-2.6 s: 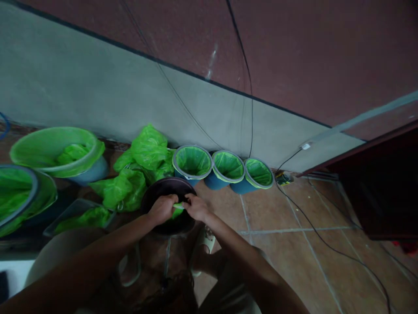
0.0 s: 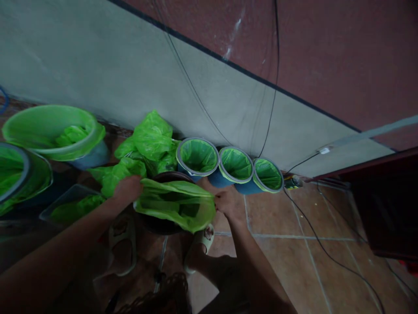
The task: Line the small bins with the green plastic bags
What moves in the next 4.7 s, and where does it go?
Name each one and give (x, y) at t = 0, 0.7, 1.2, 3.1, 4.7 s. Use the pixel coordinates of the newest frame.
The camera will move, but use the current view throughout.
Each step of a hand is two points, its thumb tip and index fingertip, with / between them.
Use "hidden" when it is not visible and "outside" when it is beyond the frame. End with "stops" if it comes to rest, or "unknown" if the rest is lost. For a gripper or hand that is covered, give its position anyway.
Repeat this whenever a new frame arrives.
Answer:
green plastic bag: (176, 204) (173, 208) (176, 209) (168, 213) (174, 210)
left hand: (145, 186)/(144, 187) (150, 185)/(153, 186) (168, 181)/(169, 182) (156, 184)/(157, 186) (168, 186)/(169, 188)
right hand: (209, 200)/(212, 206) (195, 201)/(191, 201) (182, 199)/(187, 188) (195, 191)/(193, 183) (184, 188)/(181, 192)

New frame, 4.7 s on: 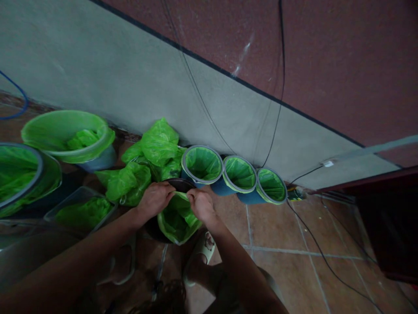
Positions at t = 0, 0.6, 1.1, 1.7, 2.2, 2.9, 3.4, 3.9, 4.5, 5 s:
green plastic bag: (179, 218) (182, 217) (182, 214) (181, 212) (185, 213) (183, 218) (190, 221) (185, 226) (183, 213) (175, 214)
left hand: (174, 193)/(174, 195) (173, 194)/(173, 198) (165, 190)/(165, 194) (172, 191)/(173, 193) (166, 192)/(166, 196) (174, 190)/(175, 192) (160, 189)/(162, 192) (175, 188)/(177, 189) (151, 190)/(157, 187) (146, 198)/(145, 193)
right hand: (189, 196)/(186, 199) (191, 198)/(189, 194) (197, 195)/(194, 195) (190, 201)/(194, 182) (199, 193)/(198, 198) (189, 196)/(189, 188) (201, 196)/(199, 199) (187, 200)/(190, 186) (207, 187)/(204, 190) (221, 189)/(218, 192)

